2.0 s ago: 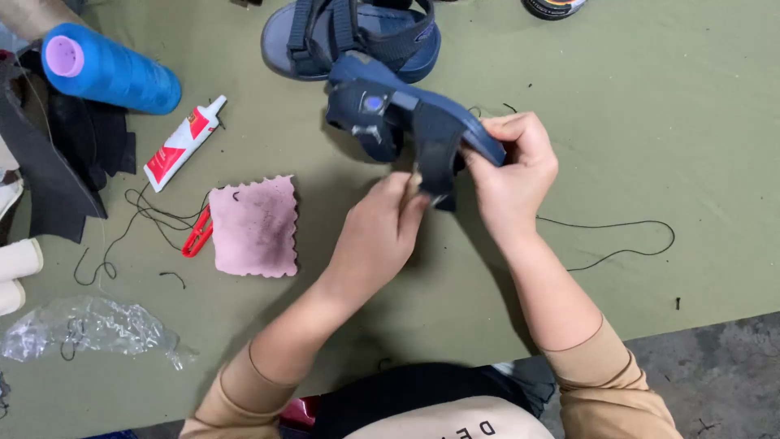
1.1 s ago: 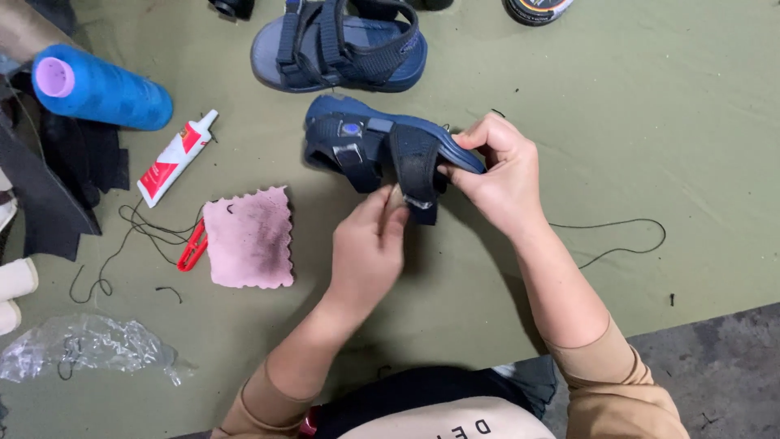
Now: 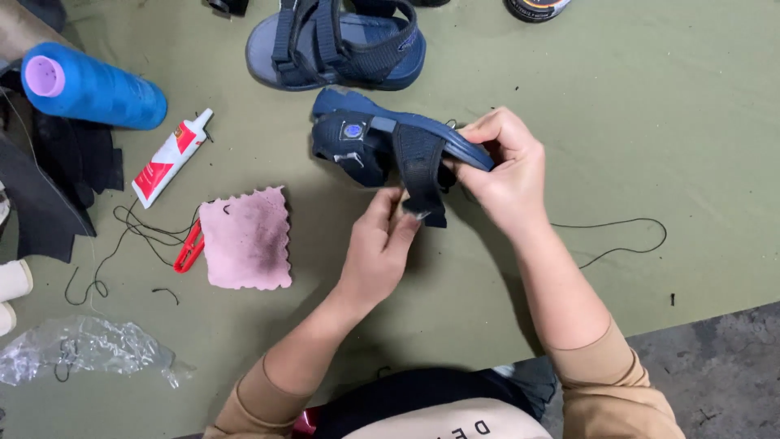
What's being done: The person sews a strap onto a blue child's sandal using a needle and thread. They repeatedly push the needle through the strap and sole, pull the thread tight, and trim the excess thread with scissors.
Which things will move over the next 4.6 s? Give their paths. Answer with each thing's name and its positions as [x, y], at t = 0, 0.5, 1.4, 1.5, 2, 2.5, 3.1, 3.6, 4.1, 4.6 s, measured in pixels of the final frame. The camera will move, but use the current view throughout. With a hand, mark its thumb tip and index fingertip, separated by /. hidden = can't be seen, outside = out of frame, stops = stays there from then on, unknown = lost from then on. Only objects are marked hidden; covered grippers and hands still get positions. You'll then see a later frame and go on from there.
blue child's sandal: [396, 140] [376, 146] [371, 180] [370, 178] [372, 178] [367, 177] [336, 188] [342, 191] [369, 173] [370, 174]
wooden-handled sewing awl: [400, 205] [393, 217] [380, 239] [380, 234] [384, 212] hidden hidden hidden [350, 222] [360, 225]
length of black thread: [646, 219] [646, 219] [646, 219] [646, 219] [646, 219] [646, 219] [554, 215] [544, 224] [580, 222] [550, 212]
left hand: [412, 214]/[414, 197] [383, 229]/[368, 204] [387, 228]/[383, 247] [384, 230]/[380, 218] [389, 228]/[376, 205] [380, 241]/[379, 212] [349, 245]/[353, 212] [353, 247]/[361, 215] [344, 226]/[350, 240] [354, 228]/[351, 239]
right hand: [446, 156]/[467, 142] [417, 184]/[413, 140] [455, 206]/[438, 197] [454, 203]/[439, 195] [454, 206]/[440, 195] [454, 206]/[426, 178] [377, 271]/[374, 196] [391, 274]/[392, 205] [456, 175]/[445, 146] [402, 190]/[402, 182]

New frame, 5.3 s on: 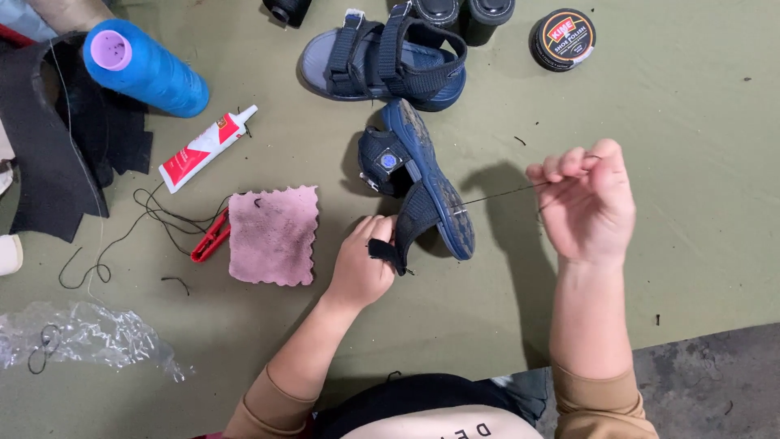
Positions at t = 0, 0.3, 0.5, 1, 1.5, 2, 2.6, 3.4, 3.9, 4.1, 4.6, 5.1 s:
blue child's sandal: [420, 183] [422, 183] [423, 183] [423, 189] [439, 184] [447, 175] [438, 173] [432, 183] [431, 173] [427, 163] [428, 156] [428, 151]
wooden-handled sewing awl: [456, 212] [461, 212] [463, 211] [473, 211] [434, 277] [452, 252] hidden hidden hidden [462, 228] [463, 219] [427, 245]
length of black thread: [524, 188] [518, 188] [493, 198] [508, 209] [608, 242] [607, 234] stops
left hand: [385, 239]/[401, 232] [391, 237]/[408, 229] [389, 247]/[406, 241] [404, 258]/[423, 263] [454, 251]/[467, 255] [466, 224]/[478, 235] [453, 226]/[451, 255] [438, 261]/[441, 271] [439, 254]/[449, 263] [442, 239]/[451, 252] [438, 231]/[452, 247] [439, 205]/[439, 242]
right hand: [604, 165]/[593, 171] [540, 166]/[540, 159] [495, 199]/[500, 184] [482, 219]/[486, 200] [521, 209]/[504, 202] [497, 189]/[511, 178] [487, 184]/[494, 178] [483, 184]/[488, 179] [485, 175]/[491, 175] [476, 176]/[486, 178] [476, 171]/[485, 172] [470, 167]/[481, 168]

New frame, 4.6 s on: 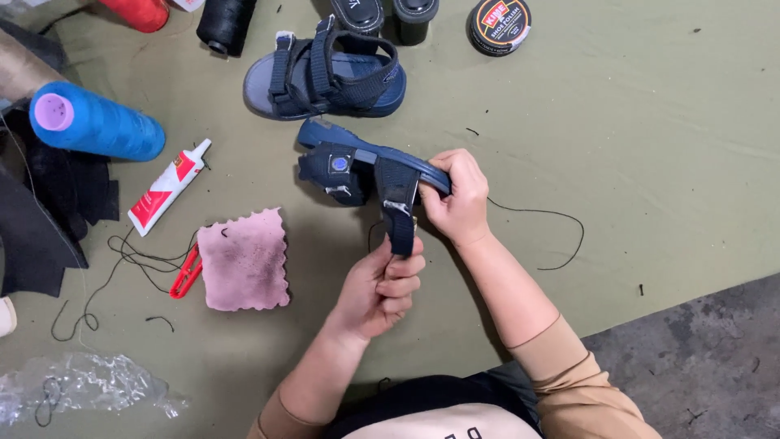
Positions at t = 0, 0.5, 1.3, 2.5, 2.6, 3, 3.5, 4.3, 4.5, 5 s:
blue child's sandal: [372, 165] [371, 159] [389, 137] [389, 166] [388, 165] [389, 167] [391, 166] [389, 160] [388, 156] [390, 148]
wooden-handled sewing awl: [414, 222] [381, 253] [393, 256] [388, 221] [391, 225] [375, 213] [348, 218] [416, 173] [412, 171] [413, 164]
length of black thread: [561, 213] [561, 213] [523, 237] [411, 173] [413, 168] [407, 172] [397, 185] [430, 170] [431, 166] [430, 160]
left hand: [393, 237]/[407, 251] [388, 211]/[391, 248] [399, 274]/[395, 280] [397, 230]/[378, 251] [399, 234]/[383, 254] [382, 219]/[362, 243] [354, 228]/[348, 239] [422, 183]/[406, 193] [417, 179]/[407, 181] [421, 170]/[411, 170]
right hand: [423, 171]/[431, 171] [416, 169]/[426, 168] [439, 149]/[469, 107] [459, 141]/[443, 155] [446, 162]/[437, 151] [433, 164]/[435, 156] [439, 159]/[442, 154] [444, 161]/[444, 153] [441, 171]/[439, 153] [438, 161]/[441, 156]

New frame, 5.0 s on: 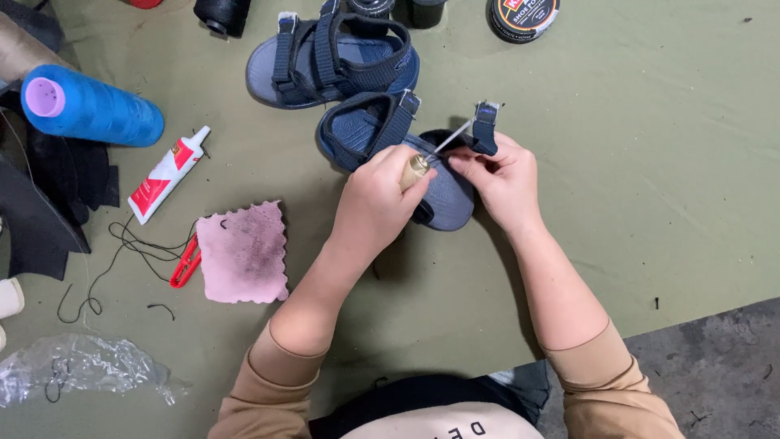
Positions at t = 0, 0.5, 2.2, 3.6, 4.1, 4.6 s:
blue child's sandal: [396, 144] [394, 161] [394, 161] [408, 183] [413, 189] [407, 197]
wooden-handled sewing awl: [419, 165] [387, 206] [249, 152] [430, 138] [431, 140] [417, 164]
length of black thread: [439, 159] [423, 169] [417, 166] [572, 180] [592, 176] [645, 144]
left hand: [427, 171]/[417, 171] [397, 217]/[371, 227] [292, 173]/[312, 159] [405, 158]/[413, 152] [408, 154]/[413, 150] [407, 159]/[393, 168]
right hand: [447, 160]/[450, 154] [446, 166]/[445, 169] [468, 154]/[466, 156] [682, 153]/[687, 163] [756, 155]/[731, 172] [754, 168]/[777, 155]

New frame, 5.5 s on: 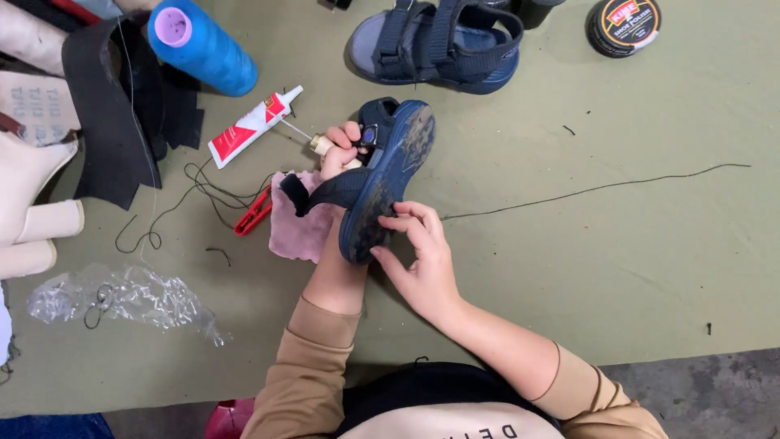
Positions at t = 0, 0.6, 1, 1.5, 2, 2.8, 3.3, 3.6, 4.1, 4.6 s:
blue child's sandal: [384, 178] [387, 178] [394, 180] [382, 184] [401, 177] [401, 171] [402, 168] [402, 168] [441, 174] [444, 175]
wooden-handled sewing awl: [321, 144] [323, 140] [333, 136] [315, 177] [361, 185] [338, 164] [339, 157] [342, 155] [405, 186] [360, 213]
length of black thread: [591, 189] [571, 195] [568, 193] [563, 196] [583, 191] [574, 190] [582, 189] [585, 189] [630, 182] [635, 173]
left hand: [358, 148]/[345, 153] [362, 149]/[353, 151] [365, 143]/[363, 145] [364, 186]/[363, 182] [383, 226]/[375, 246] [347, 165]/[355, 184] [356, 151]/[362, 169] [366, 145]/[366, 163] [446, 198]/[441, 206] [369, 229]/[357, 198]
right hand: [375, 248]/[382, 220] [396, 234]/[400, 246] [402, 225]/[413, 240] [376, 253]/[389, 255] [370, 261]/[413, 261] [374, 255]/[414, 261] [368, 248]/[429, 185] [380, 245]/[422, 184] [473, 222]/[480, 229] [517, 182]/[519, 196]

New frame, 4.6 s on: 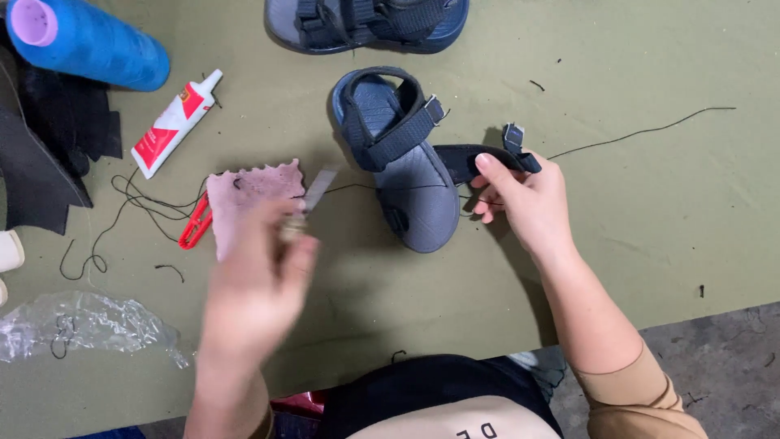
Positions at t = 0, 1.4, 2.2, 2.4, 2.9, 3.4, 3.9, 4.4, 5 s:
wooden-handled sewing awl: [295, 223] [409, 212] [409, 211] [408, 221] [413, 208] [420, 210] [420, 208] [410, 216] [409, 218]
left hand: [308, 241]/[290, 205] [404, 226]/[405, 187] [404, 226]/[404, 185] [404, 235]/[405, 195] [409, 223]/[409, 184] [413, 223]/[413, 189] [414, 220]/[413, 187] [404, 233]/[404, 192] [402, 231]/[403, 192]
right hand: [479, 158]/[483, 173] [480, 152]/[474, 193] [459, 190]/[462, 176] [455, 199]/[460, 177] [455, 200]/[459, 177] [455, 198]/[462, 178] [452, 199]/[461, 177] [452, 201]/[461, 178] [452, 208]/[461, 178]

